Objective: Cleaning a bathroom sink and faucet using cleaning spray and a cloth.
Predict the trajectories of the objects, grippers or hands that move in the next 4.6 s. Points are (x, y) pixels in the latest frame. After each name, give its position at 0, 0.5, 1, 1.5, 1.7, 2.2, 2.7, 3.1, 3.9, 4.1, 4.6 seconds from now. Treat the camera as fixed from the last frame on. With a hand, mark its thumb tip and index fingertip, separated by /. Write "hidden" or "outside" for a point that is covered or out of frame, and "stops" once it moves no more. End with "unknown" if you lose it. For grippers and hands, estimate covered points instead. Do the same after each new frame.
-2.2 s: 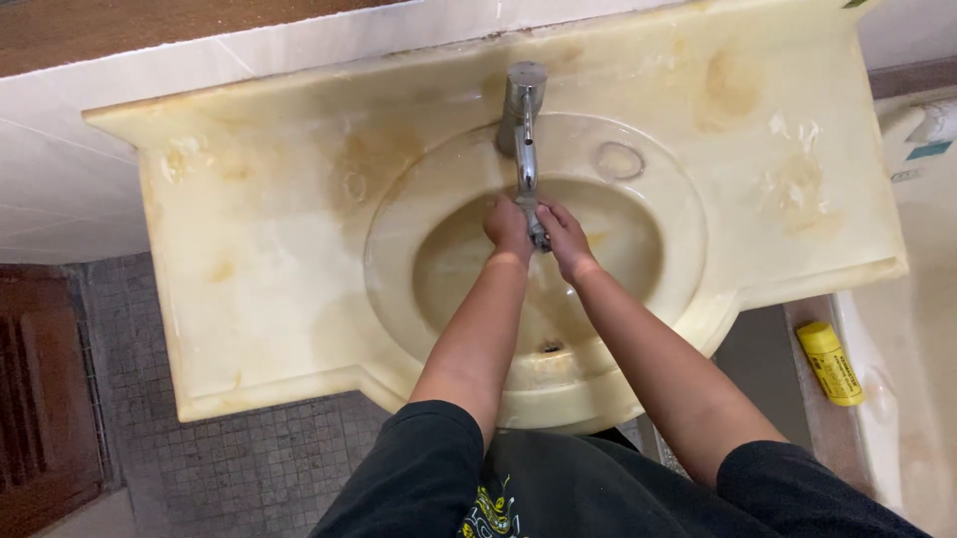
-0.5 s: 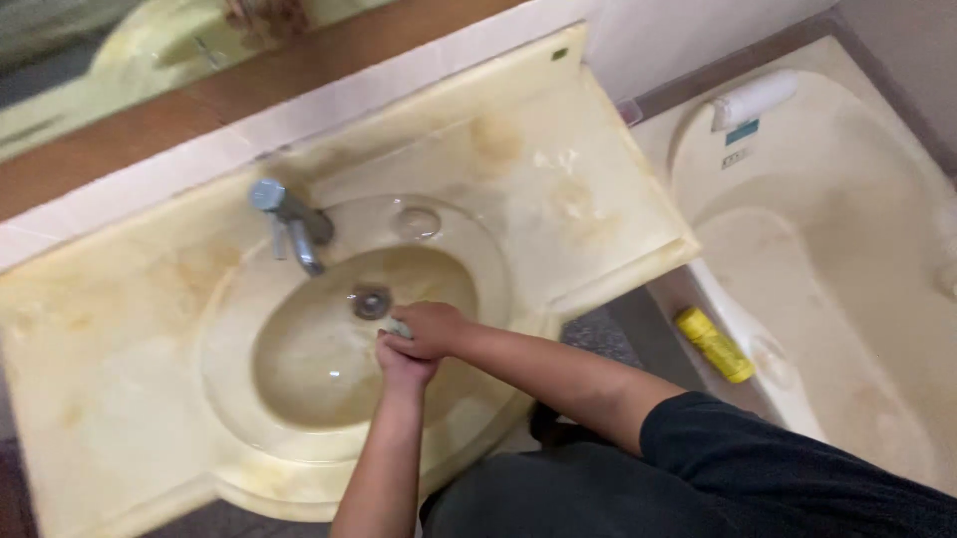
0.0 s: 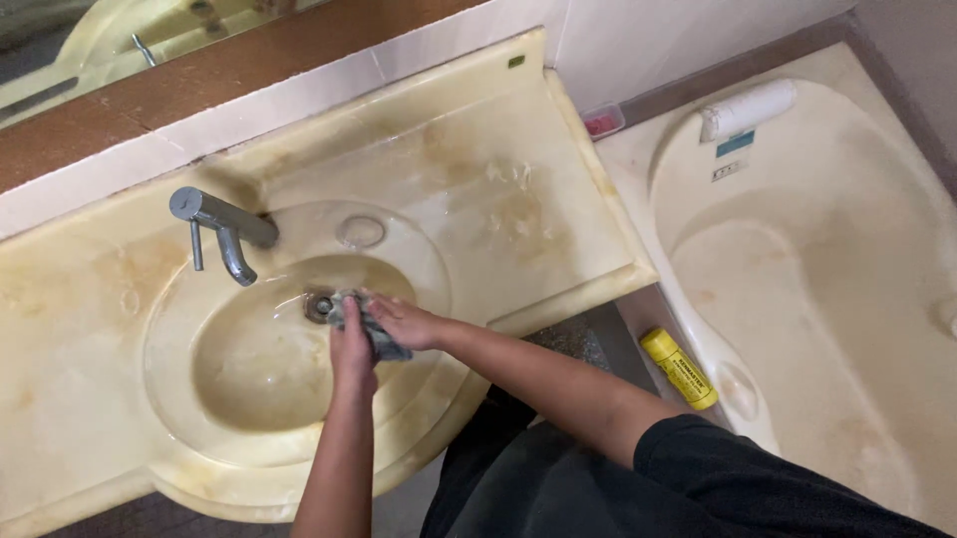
small grey cloth: (374, 329) (364, 281) (591, 126) (578, 116) (562, 68) (572, 99) (587, 132) (557, 68) (572, 100) (553, 64) (560, 57)
left hand: (345, 300)/(359, 295) (345, 264)/(336, 272) (510, 155)/(512, 156) (550, 125)/(536, 96) (555, 121)/(540, 94) (544, 125)/(535, 101) (556, 126)/(536, 93) stops
right hand: (369, 306)/(360, 295) (387, 264)/(392, 238) (574, 148)/(605, 109) (577, 127)/(585, 103) (561, 72)/(566, 54) (566, 103)/(579, 88) (578, 126)/(585, 119) (556, 81)/(567, 66) (560, 105)/(577, 87) (547, 58)/(567, 46) (554, 63)/(570, 39)

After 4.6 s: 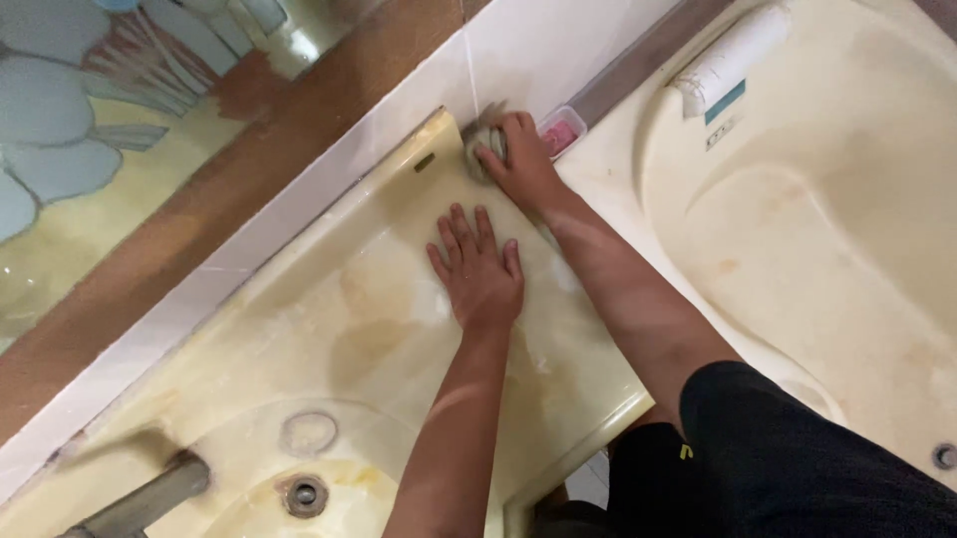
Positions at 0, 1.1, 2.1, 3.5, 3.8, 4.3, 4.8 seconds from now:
small grey cloth: (484, 145) (477, 134) (577, 231) (528, 207) (524, 193) (507, 172) (485, 140)
right hand: (479, 154)/(491, 118) (473, 143)/(470, 121) (564, 212)/(565, 214) (532, 218)/(527, 190) (529, 214)/(531, 189) (510, 197)/(505, 162) (481, 160)/(486, 136)

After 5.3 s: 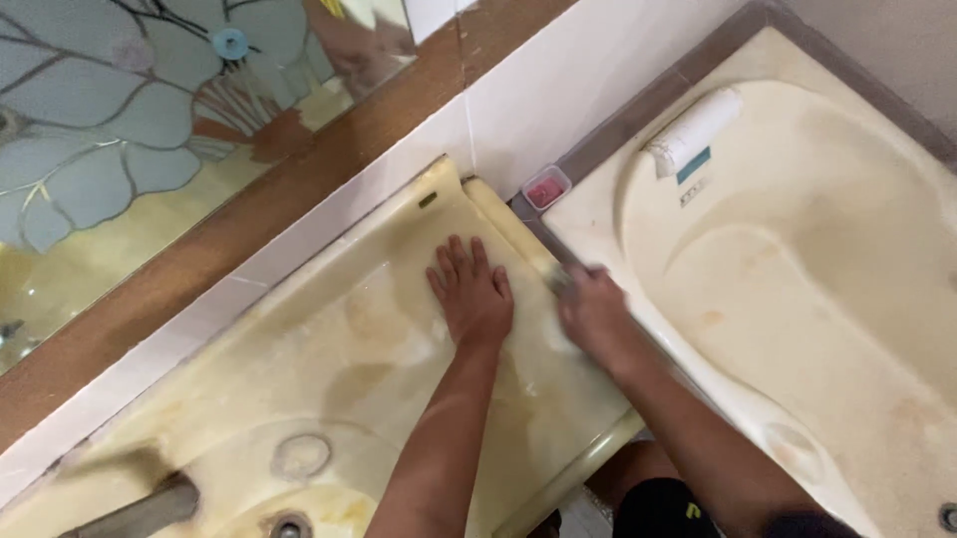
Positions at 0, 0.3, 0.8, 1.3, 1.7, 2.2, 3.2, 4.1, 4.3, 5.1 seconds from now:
small grey cloth: (564, 281) (493, 190) (557, 282) (588, 312) (502, 211) (557, 278) (480, 195) (577, 304) (504, 225) (477, 181)
right hand: (563, 298)/(565, 267) (489, 208)/(486, 183) (558, 293)/(557, 271) (579, 324)/(581, 292) (505, 222)/(508, 197) (557, 290)/(555, 264) (485, 207)/(482, 181) (572, 306)/(572, 281) (502, 225)/(505, 218) (475, 190)/(476, 171)

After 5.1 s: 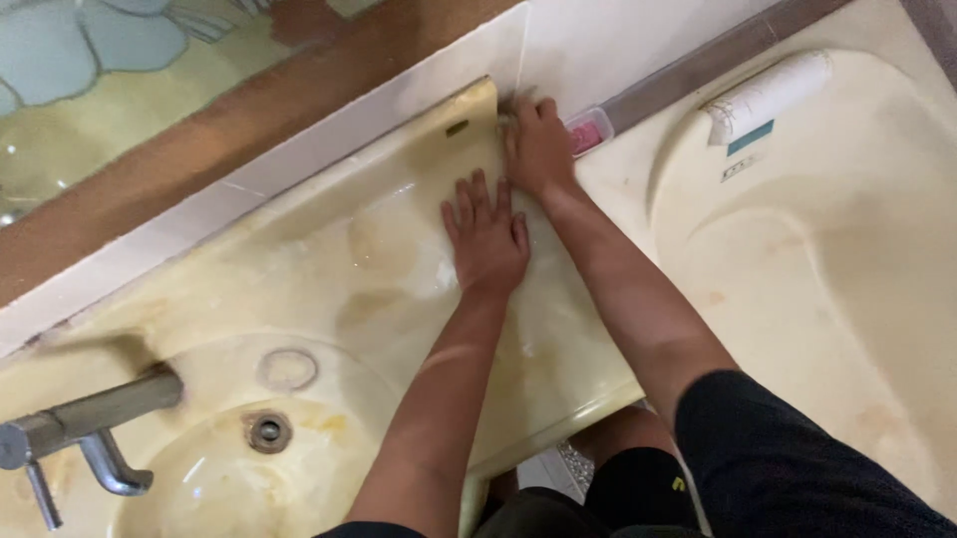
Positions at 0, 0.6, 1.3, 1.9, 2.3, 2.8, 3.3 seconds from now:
small grey cloth: (513, 117) (540, 179) (538, 163) (640, 306) (615, 305) (570, 259) (563, 282)
left hand: (520, 217)/(501, 179) (518, 211)/(500, 175) (514, 211)/(498, 171) (538, 245)/(530, 209) (528, 387)/(513, 340) (533, 411)/(512, 350) (533, 409)/(511, 350)
right hand: (509, 128)/(514, 104) (537, 180)/(536, 165) (538, 166)/(550, 150) (639, 317)/(647, 305) (612, 318)/(623, 297) (567, 270)/(576, 248) (564, 297)/(573, 275)

